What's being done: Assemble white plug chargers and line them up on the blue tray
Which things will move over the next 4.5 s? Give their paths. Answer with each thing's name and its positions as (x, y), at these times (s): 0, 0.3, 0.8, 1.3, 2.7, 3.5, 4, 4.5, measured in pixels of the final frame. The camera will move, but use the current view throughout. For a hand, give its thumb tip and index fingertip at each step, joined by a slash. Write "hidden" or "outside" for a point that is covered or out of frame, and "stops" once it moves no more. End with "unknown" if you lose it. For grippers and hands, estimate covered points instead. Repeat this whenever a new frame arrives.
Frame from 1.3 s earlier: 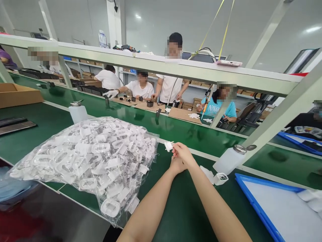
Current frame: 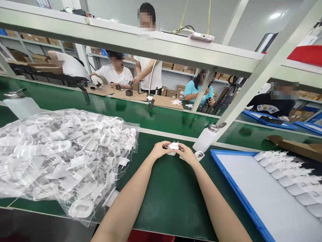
white plug cap with prongs: (174, 145) (173, 146) (173, 146) (173, 145) (264, 154) hidden hidden hidden
white charger body: (172, 152) (172, 152) (172, 153) (171, 151) (261, 158) (253, 157) stops
white plug cap with prongs: (123, 161) (123, 161) (123, 161) (123, 161) (123, 161) (123, 161) (123, 161) (163, 146)
left hand: (173, 151)/(172, 144) (173, 151)/(172, 144) (172, 150)/(172, 143) (171, 151)/(170, 147) (171, 148)/(170, 151) (169, 147)/(170, 149) (166, 148)/(168, 149) (167, 149)/(167, 148)
right hand: (175, 148)/(173, 142) (175, 149)/(174, 145) (175, 150)/(173, 144) (175, 152)/(177, 149) (263, 162)/(260, 154) (247, 163)/(249, 164) (130, 160)/(131, 160) (163, 143)/(163, 146)

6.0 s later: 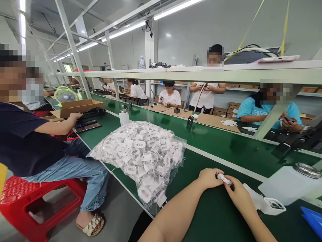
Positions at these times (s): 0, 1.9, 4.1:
left hand: (223, 182)/(225, 174) outside (227, 174)/(229, 176)

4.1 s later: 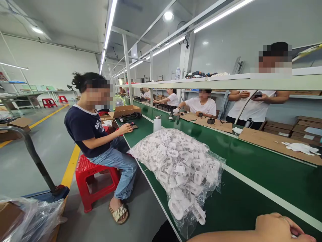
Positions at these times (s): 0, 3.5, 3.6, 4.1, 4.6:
left hand: (307, 234)/(310, 238) (291, 232)/(300, 232) stops

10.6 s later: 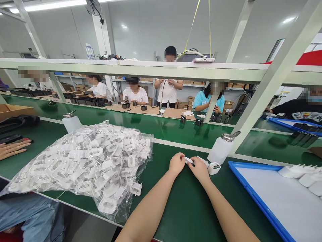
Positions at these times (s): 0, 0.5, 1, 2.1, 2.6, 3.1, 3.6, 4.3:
white charger body: (214, 168) (214, 168) (214, 168) (203, 158) (198, 160) (198, 160) (207, 160) (214, 165)
left hand: (182, 157)/(185, 157) (182, 157)/(186, 157) (182, 158)/(186, 157) (183, 153)/(186, 151) (192, 151)/(195, 155) (191, 152)/(195, 153) (182, 152)/(186, 152) (166, 141)/(160, 137)
right hand: (190, 161)/(189, 161) (189, 160)/(188, 160) (189, 161)/(188, 160) (201, 162)/(203, 151) (194, 163)/(201, 148) (195, 163)/(202, 148) (201, 160)/(209, 150) (186, 165)/(187, 156)

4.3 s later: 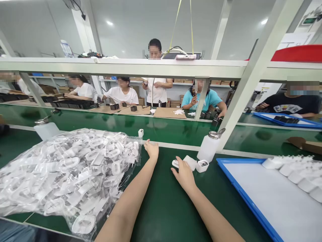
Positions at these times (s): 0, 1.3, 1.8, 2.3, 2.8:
white charger body: (141, 133) (176, 174) stops
left hand: (155, 143)/(149, 140) (175, 175)/(177, 163) (176, 174)/(178, 165) (176, 173)/(177, 166) (176, 174)/(176, 170)
right hand: (175, 167)/(175, 158) (179, 167)/(178, 166) (178, 169)/(178, 168) (178, 170)/(177, 169) (178, 171)/(181, 175)

